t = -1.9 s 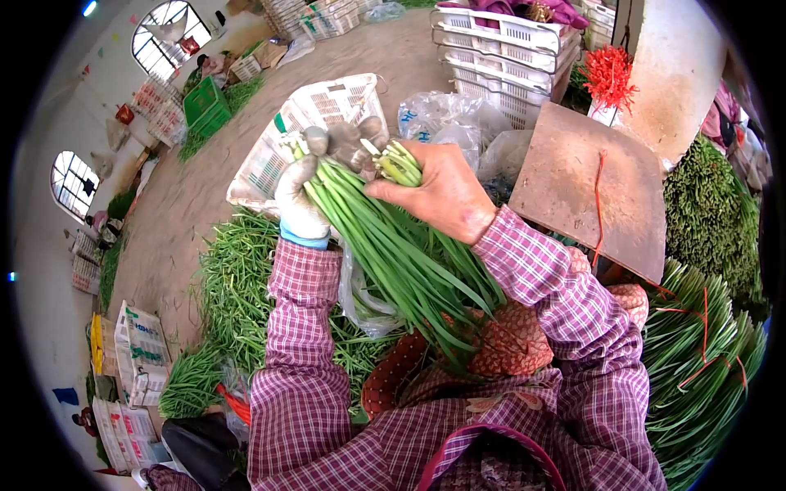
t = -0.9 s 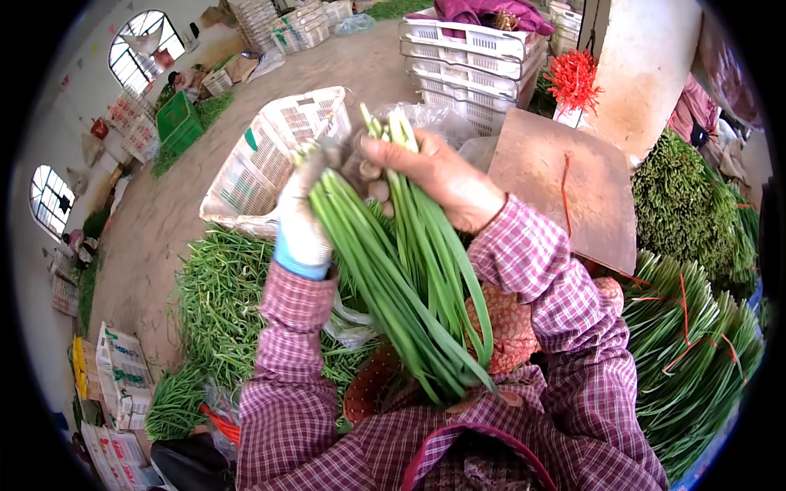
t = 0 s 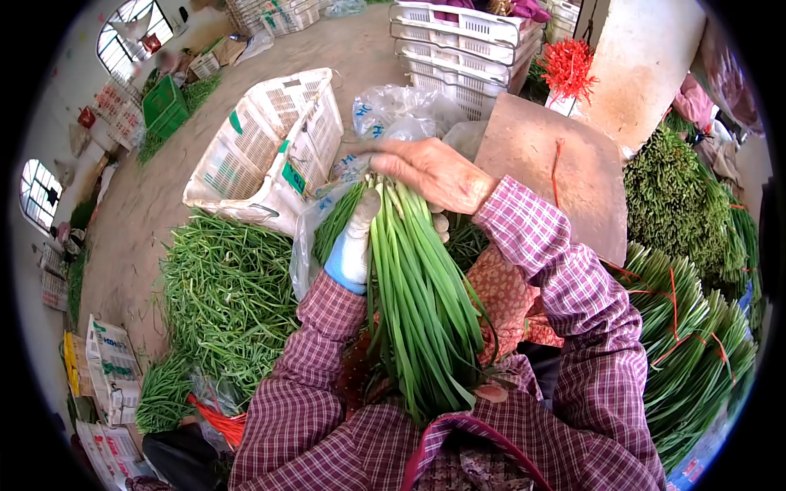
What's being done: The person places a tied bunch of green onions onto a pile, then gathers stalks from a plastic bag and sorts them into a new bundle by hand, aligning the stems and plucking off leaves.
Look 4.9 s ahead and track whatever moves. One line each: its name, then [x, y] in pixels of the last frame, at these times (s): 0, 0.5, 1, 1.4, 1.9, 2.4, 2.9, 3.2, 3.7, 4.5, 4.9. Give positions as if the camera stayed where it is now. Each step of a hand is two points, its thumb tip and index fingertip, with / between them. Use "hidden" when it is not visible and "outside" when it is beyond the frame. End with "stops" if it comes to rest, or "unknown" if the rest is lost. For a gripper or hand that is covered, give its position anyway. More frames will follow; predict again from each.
bunch of green onions: [415, 288] [425, 297] [338, 233] [276, 199] [319, 176] [348, 157] [374, 180] [483, 249] stops
left hand: [355, 189]/[427, 196] [361, 207]/[433, 198] [251, 134]/[268, 108] [180, 124]/[180, 108] [288, 80]/[280, 73] [285, 70]/[291, 70] [479, 203]/[489, 182] [577, 297]/[581, 286] [575, 335]/[580, 324] stops
right hand: [376, 168]/[362, 155] [367, 196]/[359, 182] [364, 254]/[359, 169] [451, 217]/[453, 207] [371, 190]/[386, 150] [410, 225]/[404, 213] [519, 225]/[515, 221] [539, 263]/[537, 254] [525, 287]/[523, 280] [514, 293]/[521, 278] [530, 301]/[534, 291]

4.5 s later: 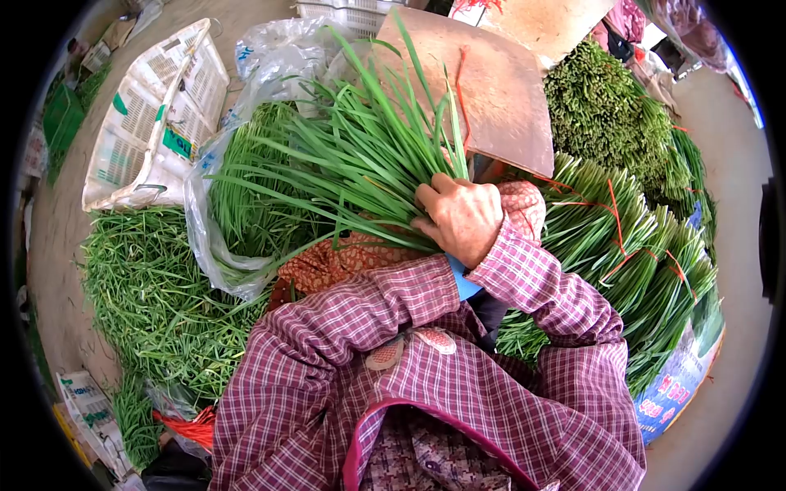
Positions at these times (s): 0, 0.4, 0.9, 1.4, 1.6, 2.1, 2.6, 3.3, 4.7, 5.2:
bunch of green onions: [381, 166] [378, 171] [389, 176] [385, 179] [388, 182] [389, 183] [393, 183] [384, 185] [380, 185] [330, 159]
left hand: [510, 259]/[512, 243] [508, 258]/[510, 242] [489, 275]/[491, 257] [466, 205]/[466, 189] [463, 229]/[457, 215] [477, 261]/[478, 258] [474, 259]/[478, 254] [472, 250]/[478, 243] [471, 249]/[475, 240] [307, 131]/[297, 112]
right hand: [423, 221]/[429, 201] [442, 229]/[446, 216] [435, 245]/[437, 233] [444, 209]/[453, 203] [547, 115]/[556, 98] [444, 166]/[437, 161] [441, 173]/[435, 170] [566, 143]/[558, 139] [440, 179]/[432, 167] [395, 40]/[391, 33]

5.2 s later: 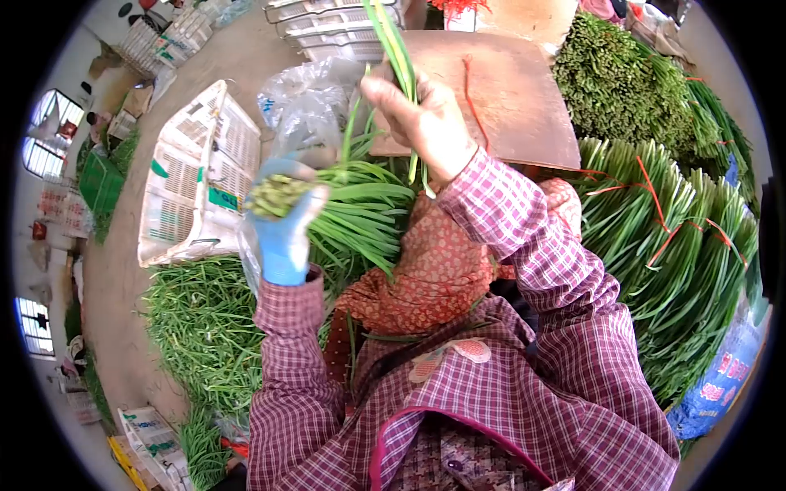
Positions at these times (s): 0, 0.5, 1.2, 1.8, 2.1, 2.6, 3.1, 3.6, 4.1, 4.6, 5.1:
bunch of green onions: [344, 206] [215, 207] [220, 220] [224, 227] [222, 228] [218, 228] [223, 224] [224, 224] [236, 220] [237, 216] [223, 220]
left hand: [318, 187]/[307, 172] [89, 218]/[87, 214] [80, 224]/[81, 219] [85, 208]/[88, 201] [72, 229]/[77, 225] [74, 227]/[80, 227] [79, 228]/[84, 227] [84, 214]/[93, 216] [94, 210]/[106, 205] [94, 203]/[106, 200] [99, 187]/[103, 186]
right hand: [365, 92]/[365, 83] [384, 279]/[375, 251] [303, 142]/[321, 129] [301, 86]/[302, 81] [318, 181]/[323, 168] [295, 176]/[303, 158] [324, 184]/[320, 168] [285, 216]/[290, 193] [341, 108]/[330, 117] [314, 154]/[321, 169] [297, 176]/[300, 169]

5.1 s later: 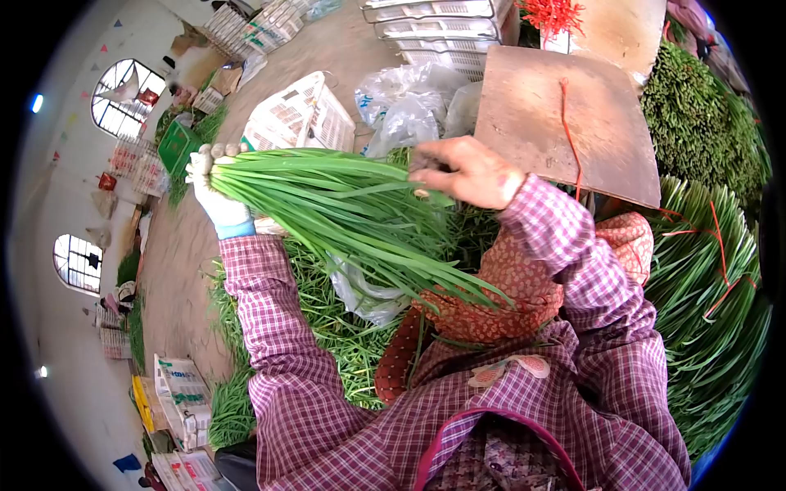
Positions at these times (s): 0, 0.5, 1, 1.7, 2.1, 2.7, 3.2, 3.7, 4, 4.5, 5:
bunch of green onions: [329, 206] [305, 219] [321, 207] [334, 201] [334, 208] [329, 209] [330, 214] [329, 204] [325, 204] [336, 194] [333, 166]
left hand: [203, 155]/[207, 154] [228, 164]/[233, 163] [169, 176]/[179, 176] [167, 173]/[180, 174] [185, 163]/[196, 160] [228, 148]/[227, 142] [210, 157]/[211, 155] [185, 158]/[192, 157] [183, 164]/[192, 164] [190, 165]/[201, 165] [192, 177]/[201, 175]
right hand: [416, 180]/[417, 174] [531, 143]/[528, 145] [419, 179]/[417, 163] [437, 173]/[437, 157] [442, 147]/[438, 139] [479, 33]/[449, 44] [448, 222]/[447, 201] [389, 216]/[405, 206] [410, 224]/[412, 210] [415, 161]/[413, 155] [497, 145]/[510, 138]

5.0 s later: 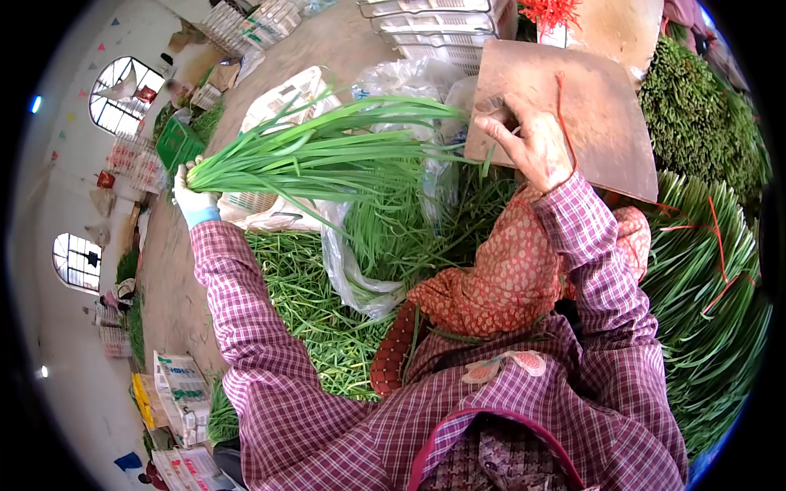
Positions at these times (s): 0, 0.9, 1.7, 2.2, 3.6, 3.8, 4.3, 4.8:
bunch of green onions: [319, 153] outside [600, 112] [592, 113] stops
clear plastic bag of stalks: [391, 203] [391, 203] [391, 203] [391, 203] [386, 182] [391, 176] [372, 151] [375, 163]
right hand: [483, 122]/[499, 115] outside [570, 122]/[575, 83] [585, 131]/[594, 91] [342, 76]/[358, 66] [327, 65]/[345, 54] [326, 65]/[343, 51] [336, 68]/[349, 55]

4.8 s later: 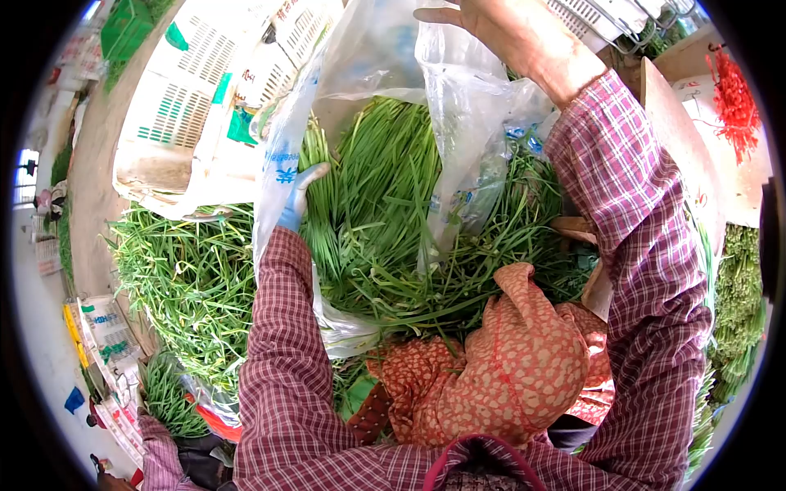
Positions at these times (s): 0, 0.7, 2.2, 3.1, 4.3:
bunch of green onions: [319, 203] [237, 395] [321, 477] [333, 468] [322, 468]
clear plastic bag of stalks: [383, 166] [423, 236] stops
left hand: [321, 168]/[312, 154] [157, 396]/[134, 306] outside/[364, 459] outside/[352, 452] [354, 490]/[345, 454]
right hand: outside [468, 309]/[442, 181] outside/[470, 486] outside outside

